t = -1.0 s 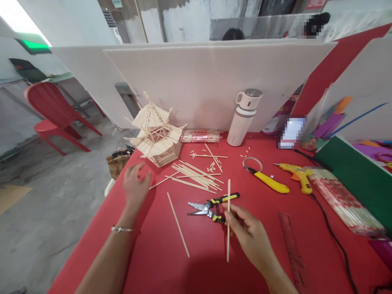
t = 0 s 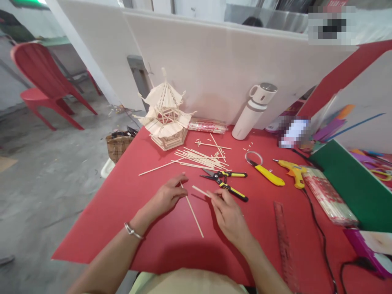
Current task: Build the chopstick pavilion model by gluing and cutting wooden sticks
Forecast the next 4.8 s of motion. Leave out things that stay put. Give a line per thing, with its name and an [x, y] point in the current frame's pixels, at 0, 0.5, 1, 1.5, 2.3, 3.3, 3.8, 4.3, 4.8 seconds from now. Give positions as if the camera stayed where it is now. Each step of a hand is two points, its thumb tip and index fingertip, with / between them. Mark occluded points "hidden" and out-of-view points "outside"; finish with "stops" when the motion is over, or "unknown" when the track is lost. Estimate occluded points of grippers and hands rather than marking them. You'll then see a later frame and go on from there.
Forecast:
wooden chopstick: [217, 200] [209, 202] [212, 199] [217, 200] [207, 201] [210, 180] [207, 177] [205, 180] [196, 194]
wooden chopstick: [192, 209] [192, 209] [192, 209] [192, 209] [175, 203] [174, 207] stops
left hand: [184, 192]/[188, 197] [180, 193]/[186, 199] [178, 187]/[184, 189] [191, 199]/[186, 189] [180, 191]/[177, 182] [186, 172]/[186, 175] [181, 172]/[182, 173] stops
right hand: [216, 201]/[208, 191] [209, 202]/[203, 200] [212, 201]/[206, 197] [218, 201]/[210, 198] [208, 199]/[203, 199] [227, 185]/[226, 184] [232, 180]/[228, 180] [225, 186]/[221, 185] [203, 203]/[199, 213]

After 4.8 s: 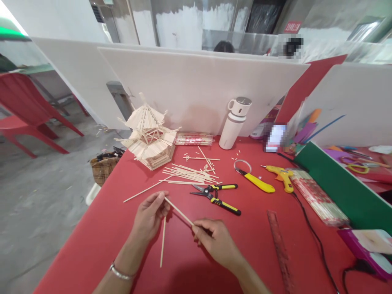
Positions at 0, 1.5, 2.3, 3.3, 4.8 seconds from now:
wooden chopstick: [186, 218] [170, 220] stops
transparent ruler: [280, 251] [179, 220] [180, 218] stops
left hand: [166, 195]/[168, 196] [169, 201]/[172, 208] [174, 201]/[174, 205] [173, 200]/[175, 204] [177, 201]/[176, 209]
right hand: [194, 227]/[191, 239] [178, 219]/[176, 224] [176, 219]/[177, 223] [178, 216]/[178, 220] [177, 216]/[174, 221]

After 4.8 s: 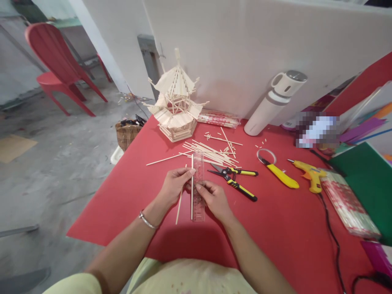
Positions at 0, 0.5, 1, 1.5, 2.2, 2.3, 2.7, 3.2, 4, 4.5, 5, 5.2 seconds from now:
left hand: [198, 171]/[195, 179] [196, 170]/[193, 178] [196, 170]/[193, 178] [196, 170]/[195, 176] [190, 167]/[189, 172] stops
right hand: [196, 185]/[191, 189] [195, 186]/[193, 191] [195, 187]/[193, 192] [195, 187]/[192, 191] [186, 203]/[188, 186] [185, 205]/[188, 185] [187, 204]/[187, 187] [186, 205]/[187, 189] [186, 204]/[187, 189] [186, 204]/[187, 190] [187, 201]/[187, 192] [187, 200]/[188, 193]

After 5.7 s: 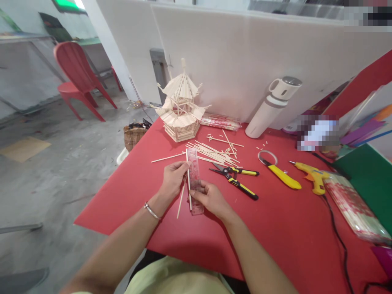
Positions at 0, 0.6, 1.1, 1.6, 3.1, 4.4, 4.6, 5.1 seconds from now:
transparent ruler: [195, 180] [195, 181] [195, 181] [195, 180] [195, 181] [203, 183] stops
left hand: [192, 163]/[191, 167] [192, 164]/[191, 167] [192, 164]/[192, 167] [193, 164]/[192, 167] [193, 163]/[191, 167] [200, 167]/[194, 175] stops
right hand: [188, 192]/[190, 188] [189, 192]/[189, 188] [188, 193]/[189, 188] [188, 194]/[189, 189] [192, 190]/[189, 187] [197, 180]/[192, 181] stops

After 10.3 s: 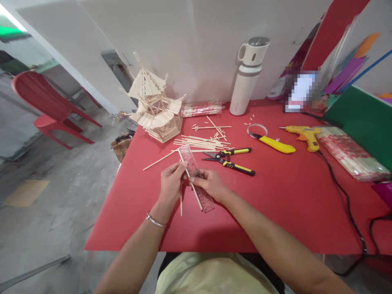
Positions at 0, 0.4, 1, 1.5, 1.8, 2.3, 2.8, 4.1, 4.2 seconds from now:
wooden chopstick: [190, 179] [195, 178] [204, 183] [204, 186] [204, 186] [203, 183] [203, 157] [188, 138] [188, 138]
transparent ruler: [197, 179] [200, 175] [207, 176] [206, 179] [206, 180] [233, 194] [271, 220] hidden hidden
yellow and black snips: [227, 159] [227, 159] [227, 159] [227, 159] [227, 159] [227, 159] [227, 159] [209, 176] [205, 174]
left hand: [189, 163]/[187, 172] [192, 170]/[190, 174] [197, 178]/[198, 176] [195, 179]/[198, 182] [194, 180]/[199, 184] [194, 177]/[194, 182] [191, 161]/[192, 163] [180, 144]/[183, 144] [179, 143]/[183, 144]
right hand: [187, 179]/[191, 181] [192, 177]/[194, 178] [200, 182]/[204, 183] [200, 186]/[202, 186] [197, 188]/[203, 186] [232, 199]/[230, 195] [244, 177]/[246, 152] [209, 202]/[202, 183] [204, 199]/[199, 182]

